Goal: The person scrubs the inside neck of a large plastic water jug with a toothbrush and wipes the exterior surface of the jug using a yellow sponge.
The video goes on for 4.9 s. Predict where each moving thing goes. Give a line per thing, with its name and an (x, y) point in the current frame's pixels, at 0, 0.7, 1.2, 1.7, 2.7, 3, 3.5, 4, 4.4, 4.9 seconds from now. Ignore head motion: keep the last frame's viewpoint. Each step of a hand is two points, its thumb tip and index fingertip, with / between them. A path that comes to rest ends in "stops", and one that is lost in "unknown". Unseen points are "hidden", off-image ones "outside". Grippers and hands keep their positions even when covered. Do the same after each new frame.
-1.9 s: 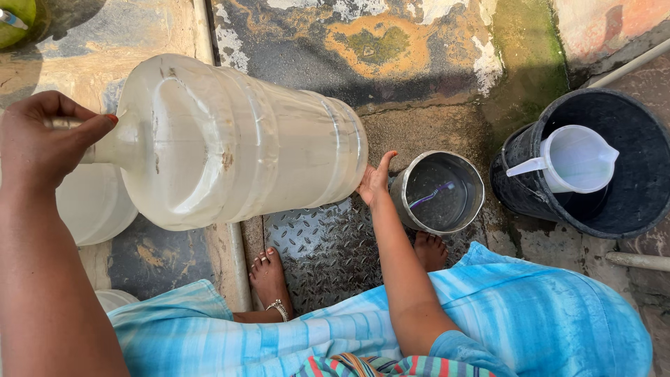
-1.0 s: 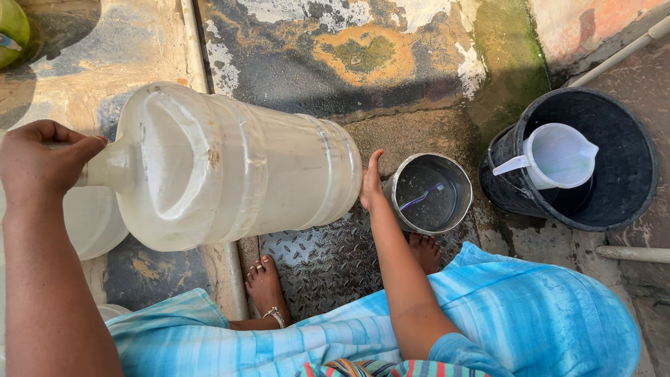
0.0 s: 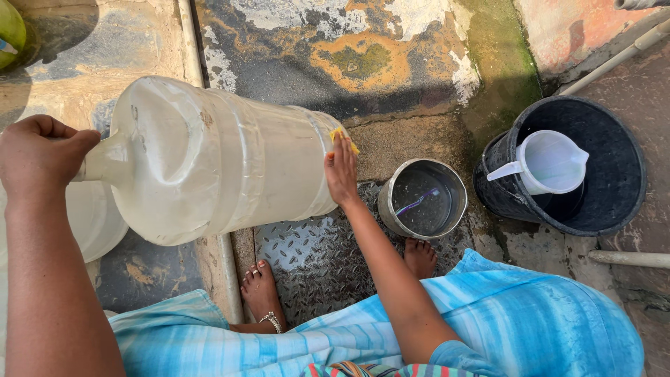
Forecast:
large translucent plastic water jug: (222, 162) (230, 148) (223, 155) (220, 157) (220, 161) (216, 160) (220, 161) (216, 153) (212, 158) (206, 167)
yellow sponge: (342, 140) (299, 131) (234, 91) (207, 132) (168, 214) (267, 153) (281, 139) (212, 176) (354, 145) (340, 143)
left hand: (92, 141)/(74, 145) (135, 135)/(87, 120) (139, 136)/(93, 127) (152, 138)/(106, 121) (140, 131)/(102, 127) (132, 141)/(100, 131) (116, 147)/(87, 137) (95, 141)/(68, 141) (89, 149)/(65, 151) (75, 144)/(46, 151)
right hand: (330, 151)/(337, 128) (297, 174)/(304, 129) (254, 93)/(236, 73) (204, 186)/(216, 119) (168, 286)/(149, 229) (241, 218)/(261, 151) (269, 187)/(292, 137) (220, 247)/(229, 174) (353, 155)/(354, 144) (341, 150)/(341, 139)

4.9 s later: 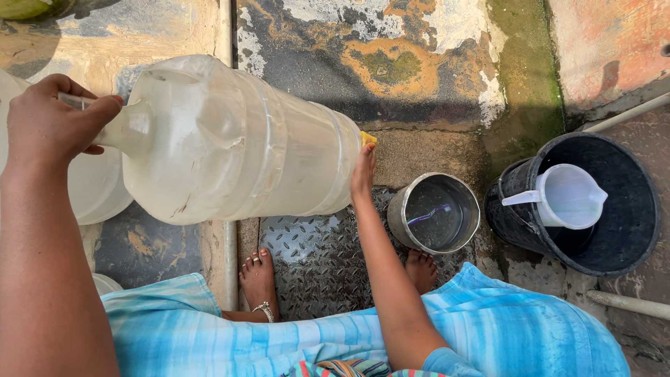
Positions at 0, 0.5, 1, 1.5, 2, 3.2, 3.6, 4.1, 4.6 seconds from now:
large translucent plastic water jug: (237, 143) (236, 139) (234, 128) (241, 140) (239, 138) (247, 130) (246, 127) (243, 124) (240, 125)
yellow sponge: (367, 140) (331, 130) (360, 122) (354, 121) (351, 119) (347, 124) (306, 132) (270, 131) (269, 92)
left hand: (118, 101)/(88, 103) (115, 100)/(84, 107) (134, 99)/(104, 97) (136, 107)/(108, 101) (136, 111)/(112, 104) (141, 105)/(120, 101) (143, 101)/(121, 98) (151, 95)/(129, 92) (154, 88)/(125, 76)
right hand: (369, 147)/(367, 137) (311, 167)/(330, 130) (362, 146)/(362, 126) (365, 139)/(361, 119) (349, 148)/(351, 122) (332, 142)/(351, 115) (292, 181)/(314, 132) (255, 209)/(278, 140) (268, 160)/(279, 103)

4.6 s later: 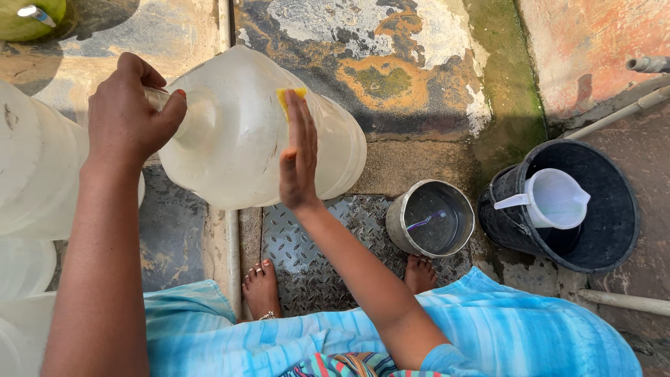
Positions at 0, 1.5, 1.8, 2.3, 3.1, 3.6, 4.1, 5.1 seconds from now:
large translucent plastic water jug: (258, 132) (269, 152) (263, 145) (265, 140) (265, 147) (265, 144) (257, 143) (264, 136)
yellow sponge: (290, 99) (294, 146) (361, 149) (305, 159) (368, 137) (339, 156) (331, 147) (313, 129)
left hand: (180, 98)/(153, 87) (186, 113)/(164, 105) (163, 115)/(142, 107) (162, 109)/(137, 106) (161, 111)/(137, 107) (164, 103)/(138, 101) (145, 105)/(120, 102) (167, 103)/(120, 85)
right hand: (291, 163)/(296, 111) (275, 204)/(309, 145) (342, 163)/(359, 139) (289, 203)/(315, 154) (371, 144)/(370, 131) (322, 189)/(341, 155) (383, 173)/(348, 173) (305, 186)/(316, 142)

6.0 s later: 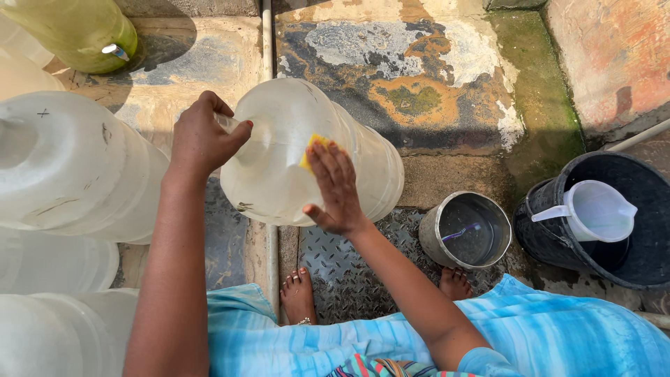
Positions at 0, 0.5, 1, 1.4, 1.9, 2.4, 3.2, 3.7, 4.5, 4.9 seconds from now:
large translucent plastic water jug: (308, 156) (318, 164) (325, 174) (326, 161) (320, 152) (315, 147) (315, 155) (315, 166) (304, 158) (292, 165)
yellow sponge: (316, 152) (286, 181) (332, 134) (288, 174) (346, 131) (332, 176) (382, 152) (340, 109) (383, 158) (390, 165)
left hand: (249, 127)/(223, 116) (271, 126)/(249, 118) (303, 128)/(293, 122) (291, 119)/(279, 118) (269, 110)/(261, 111) (257, 108)/(248, 108) (254, 122)/(245, 119) (248, 142)/(234, 138) (212, 133)/(204, 137) (186, 133)/(162, 136)
right hand: (309, 198)/(314, 145) (272, 244)/(271, 181) (306, 195)/(329, 130) (273, 232)/(280, 174) (327, 181)/(344, 131) (297, 232)/(331, 179) (379, 176)/(382, 140) (362, 115)/(351, 109) (370, 181)/(384, 153) (394, 175)/(387, 181)

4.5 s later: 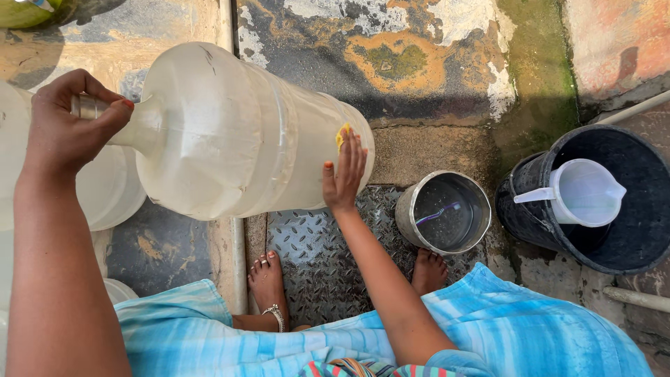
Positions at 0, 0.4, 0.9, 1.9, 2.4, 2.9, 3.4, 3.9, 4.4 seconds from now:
large translucent plastic water jug: (249, 136) (243, 142) (249, 155) (239, 127) (234, 129) (234, 131) (238, 126) (235, 127) (235, 133)
yellow sponge: (342, 135) (353, 143) (364, 150) hidden hidden (338, 176) (334, 138) (330, 97) (316, 179)
left hand: (126, 107)/(115, 112) (104, 106)/(73, 108) (271, 130)/(257, 110) (313, 116)/(305, 101) (312, 115)/(304, 101) (311, 117)/(303, 102) (314, 114)/(306, 101) (312, 113)/(304, 100) (305, 119)/(305, 106)
right hand: (326, 162)/(345, 129) (363, 151)/(358, 157) (328, 156)/(360, 153) (350, 170)/(326, 164) (355, 165)/(326, 162) (365, 165)/(329, 157) (351, 156)/(323, 157) (359, 85)/(328, 96) (310, 205)/(309, 172)

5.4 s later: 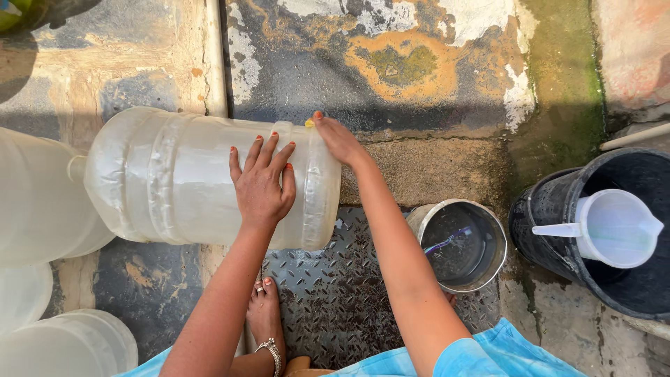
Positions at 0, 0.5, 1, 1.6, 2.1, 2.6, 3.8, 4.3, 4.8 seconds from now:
large translucent plastic water jug: (213, 179) (263, 206) (293, 217) (312, 214) (313, 208) (311, 197) (311, 208) (312, 215) (300, 200)
yellow sponge: (311, 123) (335, 205) (383, 172) (283, 189) (249, 223) (440, 175) (275, 169) (344, 141) (402, 166)
left hand: (285, 168)/(290, 147) (198, 175)/(152, 165) (234, 205)/(195, 172) (211, 196)/(207, 177) (214, 185)/(211, 168) (202, 204)/(191, 186) (225, 188)/(214, 169) (223, 188)/(216, 169) (219, 183)/(212, 164)
right hand: (314, 117)/(310, 116) (322, 230)/(340, 188) (368, 191)/(389, 154) (276, 218)/(289, 173) (231, 271)/(243, 219) (406, 181)/(431, 170) (251, 198)/(276, 158) (305, 146)/(336, 140) (370, 193)/(396, 157)

